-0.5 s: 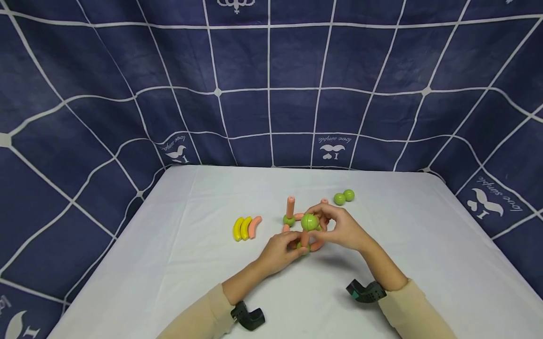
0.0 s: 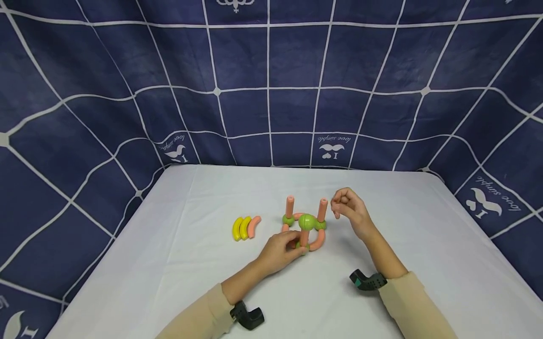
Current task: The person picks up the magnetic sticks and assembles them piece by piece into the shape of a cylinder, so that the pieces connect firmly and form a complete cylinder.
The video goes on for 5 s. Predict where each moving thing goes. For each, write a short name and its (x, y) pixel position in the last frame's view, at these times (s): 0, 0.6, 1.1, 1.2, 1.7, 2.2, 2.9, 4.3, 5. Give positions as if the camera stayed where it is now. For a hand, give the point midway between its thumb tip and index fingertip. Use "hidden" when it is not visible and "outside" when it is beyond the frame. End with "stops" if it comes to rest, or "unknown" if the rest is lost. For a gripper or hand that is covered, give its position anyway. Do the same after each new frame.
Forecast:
green magnetic ball: (307, 222) (307, 222) (302, 217) (301, 214) (293, 205) (290, 200) (289, 193) (287, 182) (285, 183)
left hand: (305, 249) (304, 249) (300, 240) (299, 239) (290, 232) (288, 226) (287, 219) (287, 206) (288, 208)
right hand: (333, 205) (318, 222) (317, 224) (318, 224) (318, 226) (318, 229) (317, 234) (297, 242) (314, 238)

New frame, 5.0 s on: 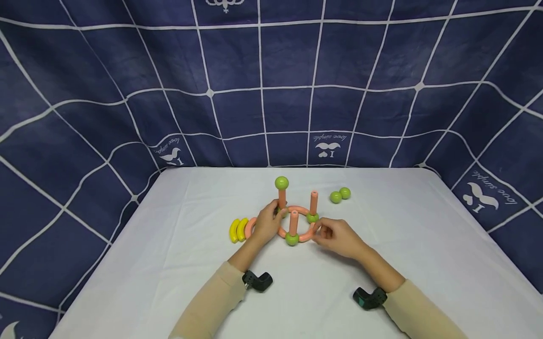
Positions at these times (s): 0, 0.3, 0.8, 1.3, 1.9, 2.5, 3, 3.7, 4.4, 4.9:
green magnetic ball: (344, 193) (344, 193) (344, 193) (345, 193) (347, 193) (350, 192) (342, 189) (334, 185) (309, 201) (298, 210)
right hand: (311, 238) (330, 223) (350, 195) (349, 188) (349, 192) (352, 191) (343, 188) (333, 184) (307, 202) (292, 211)

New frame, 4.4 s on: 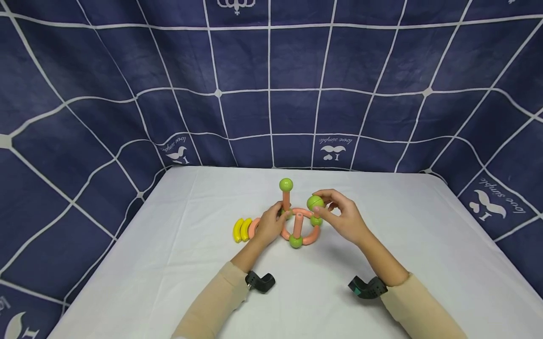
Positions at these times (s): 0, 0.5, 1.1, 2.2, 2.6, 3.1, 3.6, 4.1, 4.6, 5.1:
green magnetic ball: (315, 203) (303, 212) (303, 212) (301, 210) (297, 208) (293, 207) stops
left hand: (288, 211) (288, 210) (287, 210) (298, 238) (294, 236) (292, 236) (291, 236) (291, 235) (280, 229) (253, 228)
right hand: (313, 203) (297, 212) (325, 204) (314, 221) stops

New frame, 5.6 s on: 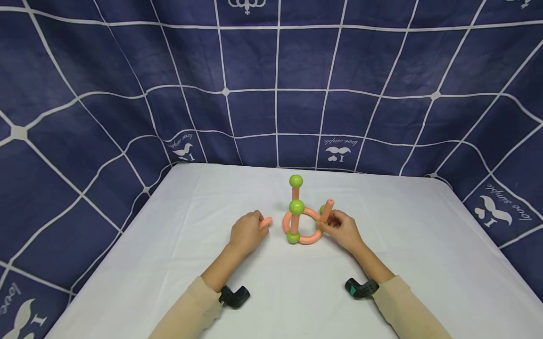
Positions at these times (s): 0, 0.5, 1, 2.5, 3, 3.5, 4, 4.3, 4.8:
green magnetic ball: (296, 207) (296, 207) (296, 207) (296, 207) (296, 207) (294, 209) (289, 203) (286, 202) (285, 201)
pink curved magnetic stick: (265, 223) (273, 201) (279, 192) (286, 192) (286, 192) (285, 191) (285, 184) stops
left hand: (261, 227) (272, 202) (280, 192) (284, 218) (295, 236) (293, 239) (288, 233) stops
right hand: (319, 225) (320, 224) (319, 224) (319, 224) (320, 224) (320, 225) (319, 226) (320, 228) (334, 211)

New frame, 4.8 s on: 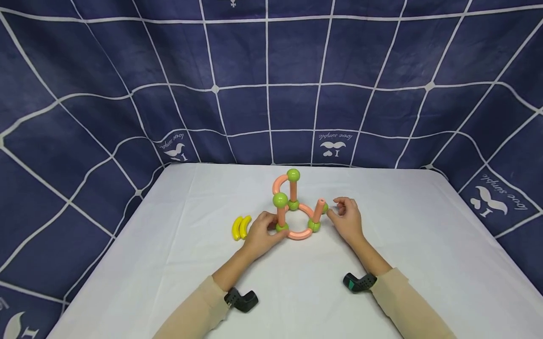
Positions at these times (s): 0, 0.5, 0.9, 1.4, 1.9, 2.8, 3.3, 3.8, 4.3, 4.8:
green magnetic ball: (294, 175) (294, 175) (294, 175) (294, 175) (294, 175) (294, 175) (293, 176) (296, 175) (301, 174) (312, 178)
green magnetic ball: (280, 200) (280, 200) (280, 200) (280, 200) (280, 200) (280, 200) (279, 200) (278, 197) (274, 190) (279, 184)
green magnetic ball: (325, 208) (326, 208) (328, 208) (329, 195) (326, 196) (322, 200) (322, 199) (321, 200) (315, 204) (308, 210)
pink curved magnetic stick: (277, 182) (277, 182) (277, 182) (277, 182) (277, 182) (277, 182) (277, 182) (279, 179) (283, 175) (294, 174)
left hand: (283, 230) (282, 229) (282, 229) (282, 229) (282, 230) (282, 230) (282, 230) (279, 227) (275, 221) (279, 213)
right hand: (330, 208) (322, 208) (327, 210) (329, 197) (325, 196) (318, 204) (310, 226) (309, 229) (306, 233) (302, 239)

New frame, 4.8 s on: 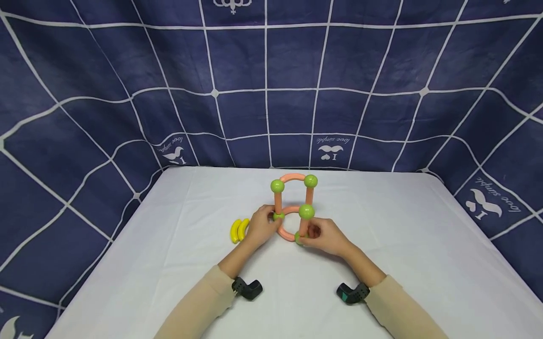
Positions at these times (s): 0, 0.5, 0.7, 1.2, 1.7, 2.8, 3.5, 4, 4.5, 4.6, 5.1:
green magnetic ball: (311, 181) (318, 188) stops
green magnetic ball: (277, 186) (283, 184) (283, 184) (283, 183) (283, 183) (283, 183) (283, 183) (286, 184) stops
yellow curved magnetic stick: hidden hidden hidden hidden (247, 223) (264, 211) (275, 198) (280, 196) (283, 198) stops
left hand: (278, 215) (282, 212) (283, 213) (260, 217) (245, 226) (264, 211) (274, 195) (280, 193) (283, 194) (283, 194) (280, 224)
right hand: (301, 241) (294, 243) (294, 243) (294, 243) (295, 244) (295, 244) (294, 244) (295, 244) (295, 243) (296, 245) (325, 222)

